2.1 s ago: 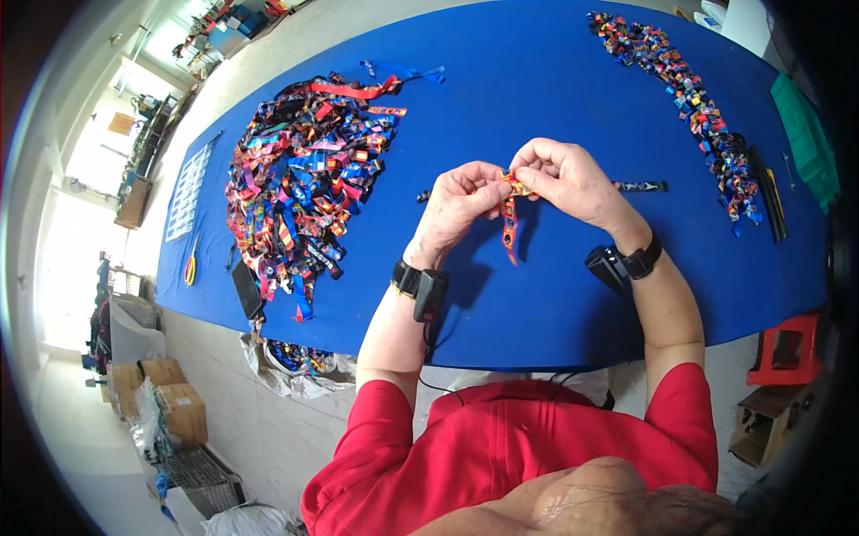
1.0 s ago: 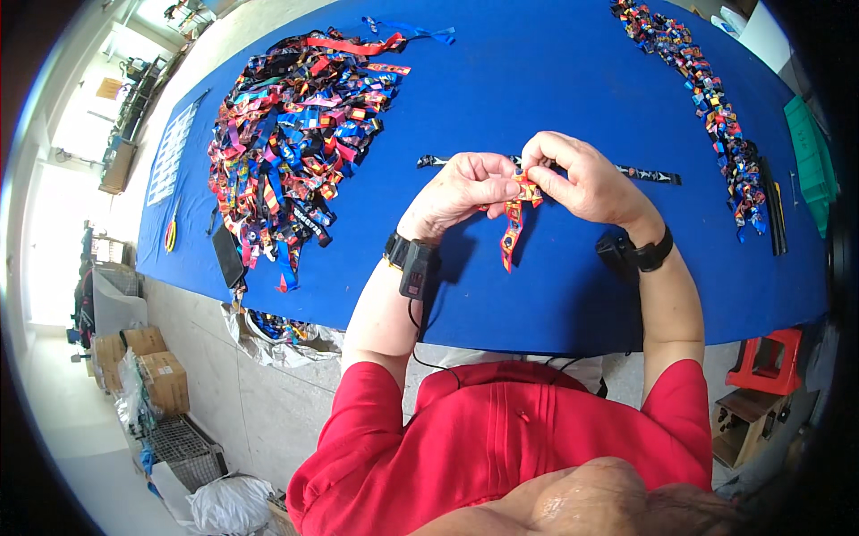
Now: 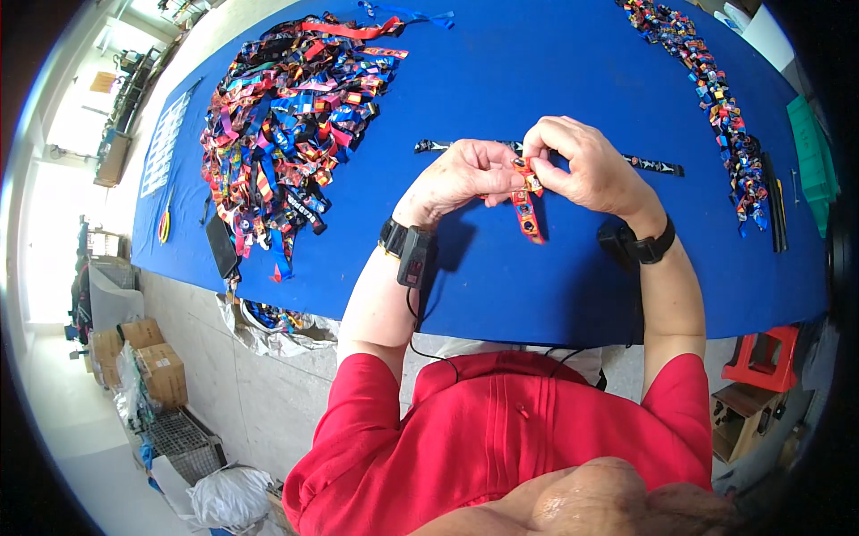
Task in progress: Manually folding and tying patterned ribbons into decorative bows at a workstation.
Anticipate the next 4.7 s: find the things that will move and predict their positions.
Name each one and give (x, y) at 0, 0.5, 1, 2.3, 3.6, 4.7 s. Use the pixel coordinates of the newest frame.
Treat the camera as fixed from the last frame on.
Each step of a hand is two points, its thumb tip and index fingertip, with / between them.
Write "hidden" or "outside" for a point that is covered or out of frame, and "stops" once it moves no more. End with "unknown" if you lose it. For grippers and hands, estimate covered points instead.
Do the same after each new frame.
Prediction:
red and orange patterned ribbon: (526, 188) (528, 190) (531, 193) (516, 172) (511, 132) (521, 148)
left hand: (522, 178)/(521, 179) (526, 184)/(523, 184) (531, 192)/(519, 196) (518, 160)/(512, 159) (492, 124)/(509, 126) (511, 134)/(513, 141)
right hand: (537, 164)/(542, 156) (539, 166)/(537, 156) (538, 160)/(540, 154) (524, 166)/(529, 160) (530, 124)/(524, 123) (527, 124)/(524, 134)

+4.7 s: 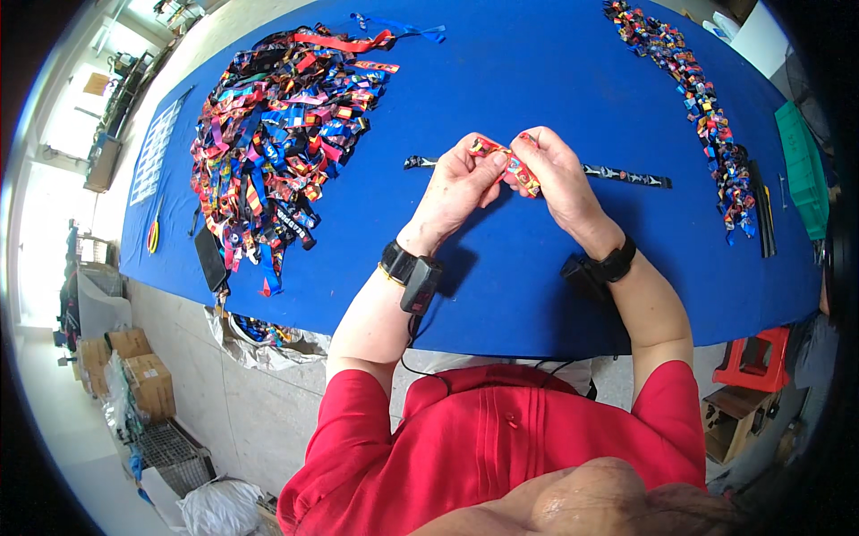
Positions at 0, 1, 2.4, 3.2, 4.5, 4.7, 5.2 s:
left hand: (501, 150)/(503, 158) (481, 140)/(496, 157) (478, 140)/(491, 153) (496, 150)/(503, 148) (483, 154)/(496, 140) (488, 148)/(496, 136) (492, 146)/(502, 142)
right hand: (517, 141)/(513, 151) (528, 135)/(520, 148) (525, 139)/(508, 124) (527, 141)/(512, 133) stops

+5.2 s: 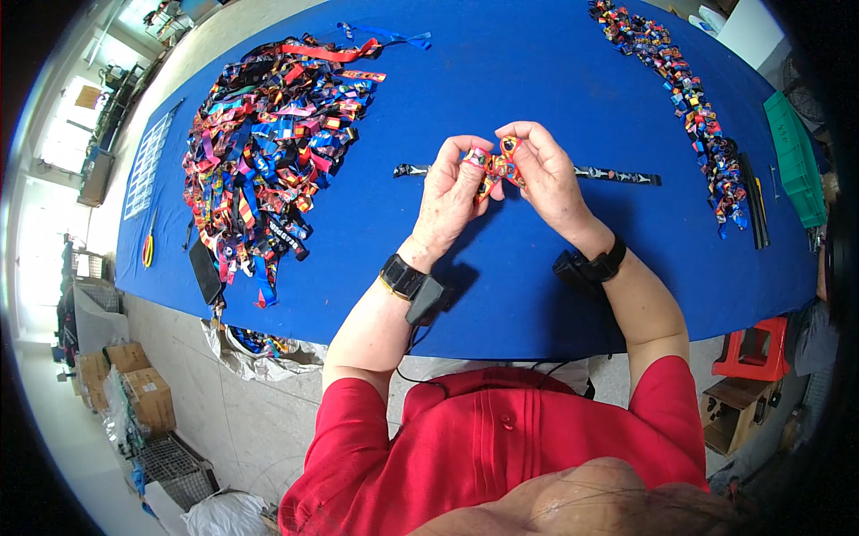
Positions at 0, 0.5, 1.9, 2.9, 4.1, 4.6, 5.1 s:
left hand: (479, 151)/(489, 146) (477, 150)/(502, 152) (464, 142)/(493, 148) (470, 142)/(500, 162) (456, 136)/(498, 159) (451, 136)/(488, 156) (457, 141)/(479, 166)
right hand: (515, 146)/(502, 138) (522, 138)/(499, 142) (535, 134)/(505, 143) (492, 186)/(500, 131) (526, 136)/(490, 149) (520, 139)/(490, 153) (495, 159)/(496, 157)

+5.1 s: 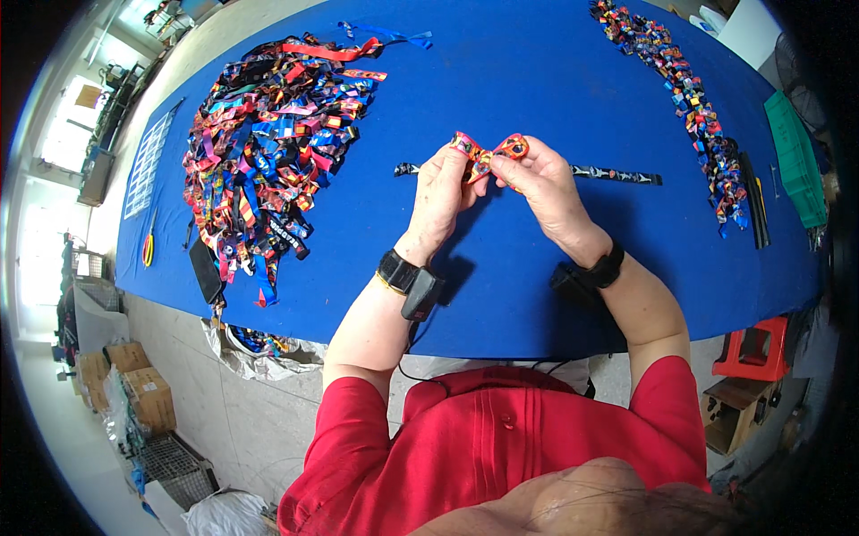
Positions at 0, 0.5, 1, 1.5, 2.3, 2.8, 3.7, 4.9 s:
red and orange patterned ribbon: (485, 158) (499, 143) (478, 149) (477, 146) (485, 155) (520, 182) (525, 184) (509, 172)
left hand: (459, 140)/(480, 165) (487, 159)/(484, 148) (469, 147)/(478, 145) (455, 144)/(471, 145) (468, 153)/(476, 151) (504, 172)/(503, 173) (509, 176)/(518, 177) (503, 170)/(503, 163)
right hand: (497, 159)/(497, 156) (505, 149)/(512, 142) (506, 156)/(498, 139) (651, 447)/(643, 465) (677, 432)/(666, 448) (548, 151)/(552, 145) (523, 155)/(528, 154) (518, 165)/(524, 174)

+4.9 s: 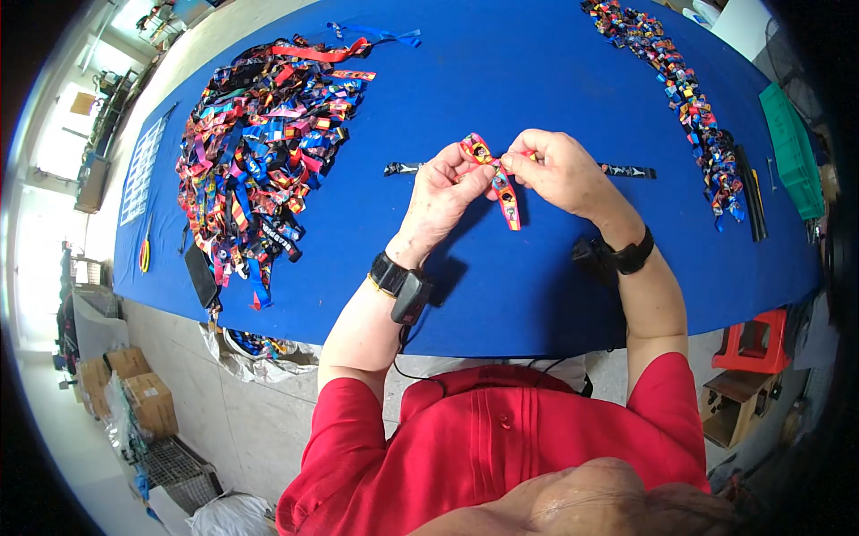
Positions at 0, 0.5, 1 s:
red and orange patterned ribbon: (498, 169) (504, 156) (510, 153)
right hand: (507, 161)/(514, 170) (514, 147)/(519, 152) (521, 141)/(526, 147)

